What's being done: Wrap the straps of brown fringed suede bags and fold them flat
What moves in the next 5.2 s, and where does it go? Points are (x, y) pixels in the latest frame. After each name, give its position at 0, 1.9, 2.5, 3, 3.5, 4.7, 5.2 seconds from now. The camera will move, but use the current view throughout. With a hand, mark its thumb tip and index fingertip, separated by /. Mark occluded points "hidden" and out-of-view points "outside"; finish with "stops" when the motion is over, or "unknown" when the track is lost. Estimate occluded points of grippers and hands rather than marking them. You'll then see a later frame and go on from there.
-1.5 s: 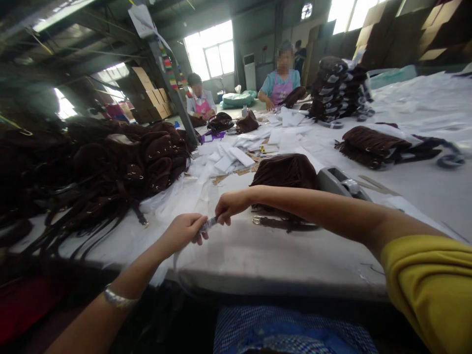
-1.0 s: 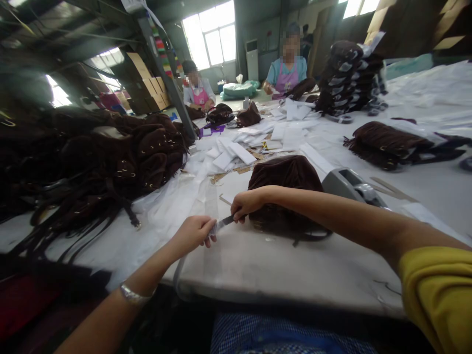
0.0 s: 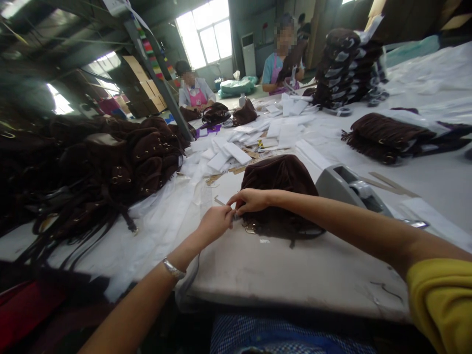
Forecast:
bag strap with clear plastic sleeve: (232, 214) (245, 233) (257, 244) (244, 257) (250, 260) (244, 267) (238, 293)
left hand: (235, 212)/(233, 223) (207, 201)/(204, 203) (227, 231)/(235, 222) (262, 256)/(284, 249) (252, 251)/(270, 242) (223, 258)/(239, 253) (271, 283)/(282, 256)
right hand: (238, 215)/(226, 209) (294, 260)/(298, 263) (303, 276)/(305, 281) (274, 267)/(276, 271) (300, 278)/(300, 283) (422, 267)/(403, 268) (294, 251)/(296, 258)

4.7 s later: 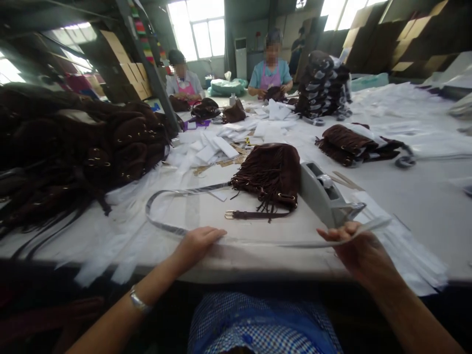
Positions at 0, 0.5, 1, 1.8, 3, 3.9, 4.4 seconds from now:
bag strap with clear plastic sleeve: (229, 241) (223, 260) (225, 261) (225, 258) (223, 262) (221, 261) (232, 261)
left hand: (209, 238)/(224, 233) (252, 251)/(261, 229) (253, 228)/(253, 221) (264, 240)/(265, 241) (261, 228)/(271, 229) (260, 235)/(262, 234) (263, 228)/(261, 232)
right hand: (356, 228)/(346, 232) (272, 224)/(272, 233) (263, 227)/(262, 222) (265, 223)/(261, 224) (277, 228)/(266, 226) (278, 231)/(268, 228) (271, 230)/(263, 226)

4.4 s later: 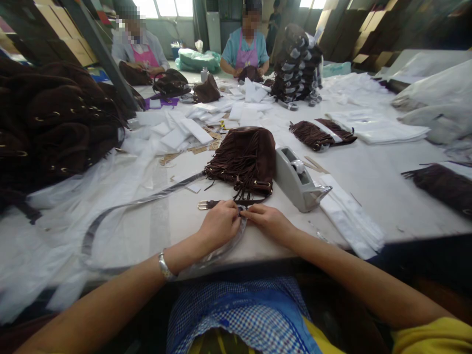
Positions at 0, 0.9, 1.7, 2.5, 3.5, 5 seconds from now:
bag strap with clear plastic sleeve: (206, 258) (202, 255) (236, 233) (244, 231) (249, 225) (240, 233)
left hand: (239, 218)/(237, 223) (233, 222)/(229, 223) (219, 234)/(232, 229) (234, 239)/(240, 241) (236, 233)/(249, 229) (234, 253)/(240, 244)
right hand: (247, 220)/(239, 216) (246, 220)/(240, 219) (251, 238)/(247, 236) (256, 237)/(252, 235) (257, 233)/(256, 233) (248, 251)/(246, 248)

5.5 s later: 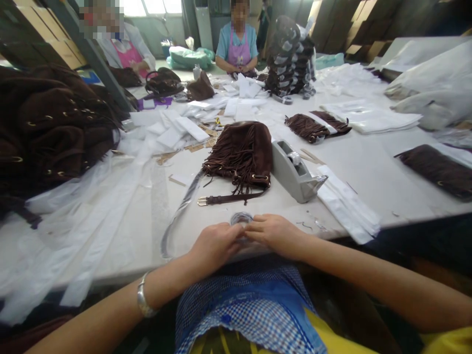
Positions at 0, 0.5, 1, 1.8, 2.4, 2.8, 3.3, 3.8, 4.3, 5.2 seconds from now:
bag strap with clear plastic sleeve: (240, 223) (238, 227) (247, 233) (240, 226) (234, 220) (218, 219) (207, 216) (204, 217) (185, 230) (174, 231)
left hand: (236, 243)/(239, 235) (237, 246)/(236, 244) (243, 252)/(244, 253) (228, 237)/(238, 226) (222, 233)/(239, 227) (216, 238)/(217, 230) (209, 232)/(205, 231) (195, 229)/(200, 217) (175, 232)/(184, 235) (162, 229)/(177, 226)
right hand: (250, 241)/(246, 237) (248, 244)/(248, 243) (256, 251)/(257, 249) (251, 238)/(246, 237) (248, 232)/(239, 233) (229, 232)/(224, 230) (216, 231)/(216, 229) (217, 227)/(212, 229) (198, 244)/(184, 247) (183, 183)/(183, 184)

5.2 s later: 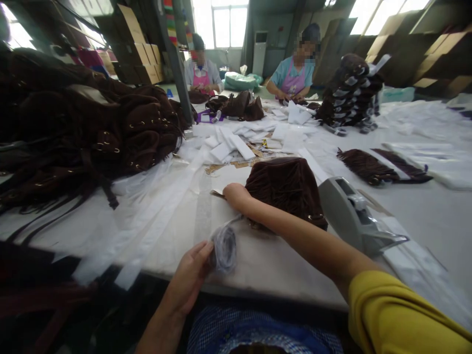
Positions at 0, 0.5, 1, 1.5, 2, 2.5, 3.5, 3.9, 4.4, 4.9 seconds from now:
bag strap with clear plastic sleeve: (223, 249) (229, 247) (231, 242) (232, 242) (239, 242) (241, 241) (235, 247) (234, 240) (234, 241) (236, 234)
cardboard strip: (218, 194) (232, 206) (254, 194) (259, 240) (236, 240) (231, 235) (230, 249) (231, 255) (227, 255) (230, 246)
cardboard strip: hidden (232, 208) (254, 194) (258, 203) stops
left hand: (215, 244)/(225, 244) (220, 240)/(226, 235) (223, 238)/(228, 234) (225, 240)/(230, 234) (238, 249)/(238, 237) (236, 247)/(235, 236) (231, 253)/(228, 240) (233, 257)/(230, 250) (225, 257)/(227, 247) (228, 262)/(228, 238)
right hand: (228, 198)/(227, 199) (238, 202)/(240, 203) (259, 200)/(259, 201) (270, 240)/(266, 241) (244, 245)/(232, 245) (243, 246)/(234, 238) (245, 257)/(232, 246) (237, 255)/(237, 250) (234, 257)/(235, 251) (232, 248)/(235, 247)

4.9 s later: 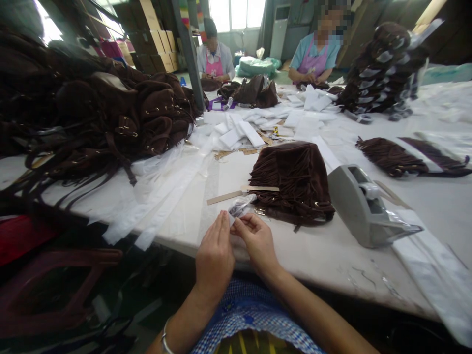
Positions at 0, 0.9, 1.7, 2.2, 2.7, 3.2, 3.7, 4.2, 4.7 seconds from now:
bag strap with clear plastic sleeve: (237, 210) (240, 213) (238, 213) (238, 212) (248, 212) (247, 213) (247, 216) (248, 215) (216, 176)
cardboard strip: (232, 220) (237, 223) (236, 225) (235, 223) (246, 225) (244, 227) (245, 227) (246, 226) (210, 176)
piece of clear tape: hidden hidden (426, 215) (404, 240) (268, 241) (248, 228) (246, 227) (246, 226) hidden
left hand: (229, 235)/(230, 214) (242, 227)/(231, 217) (241, 229)/(229, 219) (239, 227)/(229, 217) (249, 231)/(241, 219) (246, 233)/(240, 222) (246, 234)/(241, 220) (249, 233)/(241, 219) (215, 175)/(212, 160)
right hand: (233, 221)/(236, 222) (291, 221)/(285, 213) (467, 227)/(443, 227) (405, 240)/(401, 242) (272, 244)/(270, 246) (251, 230)/(250, 237) (255, 228)/(249, 224) (251, 227)/(244, 216) (292, 221)/(287, 215)

